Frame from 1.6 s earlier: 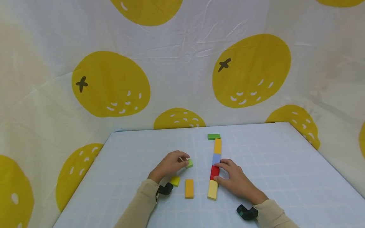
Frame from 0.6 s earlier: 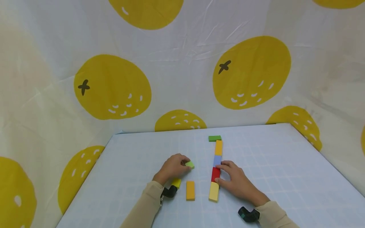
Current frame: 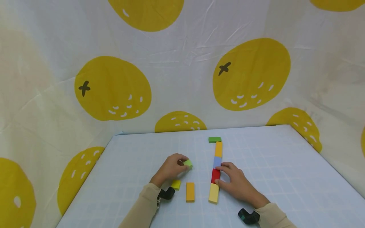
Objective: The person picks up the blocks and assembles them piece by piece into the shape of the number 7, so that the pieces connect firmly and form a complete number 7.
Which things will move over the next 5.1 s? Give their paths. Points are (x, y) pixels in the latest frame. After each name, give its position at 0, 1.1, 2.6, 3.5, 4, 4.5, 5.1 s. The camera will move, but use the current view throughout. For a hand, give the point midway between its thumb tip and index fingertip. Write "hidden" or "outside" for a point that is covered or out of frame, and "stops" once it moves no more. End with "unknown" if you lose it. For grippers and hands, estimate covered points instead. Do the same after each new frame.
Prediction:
small light green cube: (188, 164) (187, 163) (189, 163) (192, 156) (194, 153) (196, 151) (197, 148)
left hand: (188, 166) (188, 164) (190, 164) (193, 157) (196, 154) (197, 152) (199, 149)

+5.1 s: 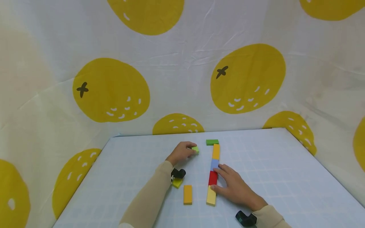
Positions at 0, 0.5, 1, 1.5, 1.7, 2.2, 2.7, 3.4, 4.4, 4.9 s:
small light green cube: (195, 150) (197, 148) (198, 145) (201, 145) (201, 144) (202, 144) (202, 143) stops
left hand: (196, 151) (198, 149) (199, 146) (200, 145) (201, 144) (202, 144) (201, 144) (202, 143) (205, 142) (206, 143)

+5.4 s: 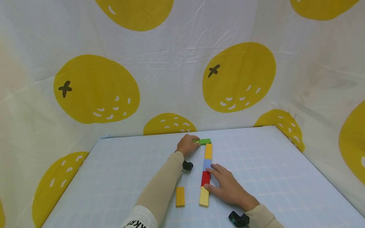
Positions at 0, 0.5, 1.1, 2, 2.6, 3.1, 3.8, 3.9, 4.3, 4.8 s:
left hand: (199, 143) (197, 144) (196, 143) (188, 142) (183, 152) (177, 162) (172, 169) (172, 169) (170, 172) (171, 185)

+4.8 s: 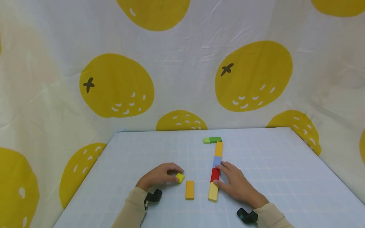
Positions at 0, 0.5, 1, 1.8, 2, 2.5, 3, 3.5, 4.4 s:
small yellow cube: (180, 178) (180, 178) (179, 173) (177, 167) (177, 167) (175, 163) (180, 159) (185, 157) (192, 151)
left hand: (181, 178) (180, 180) (180, 176) (178, 168) (178, 168) (177, 164) (182, 160) (187, 158) (194, 153)

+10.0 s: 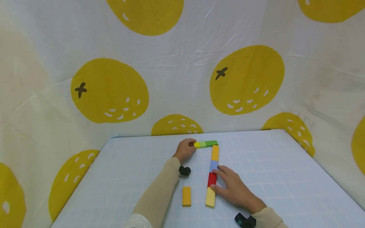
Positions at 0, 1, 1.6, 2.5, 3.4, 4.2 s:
left hand: (195, 146) (191, 149) (186, 165) (187, 182) (189, 195) (189, 196)

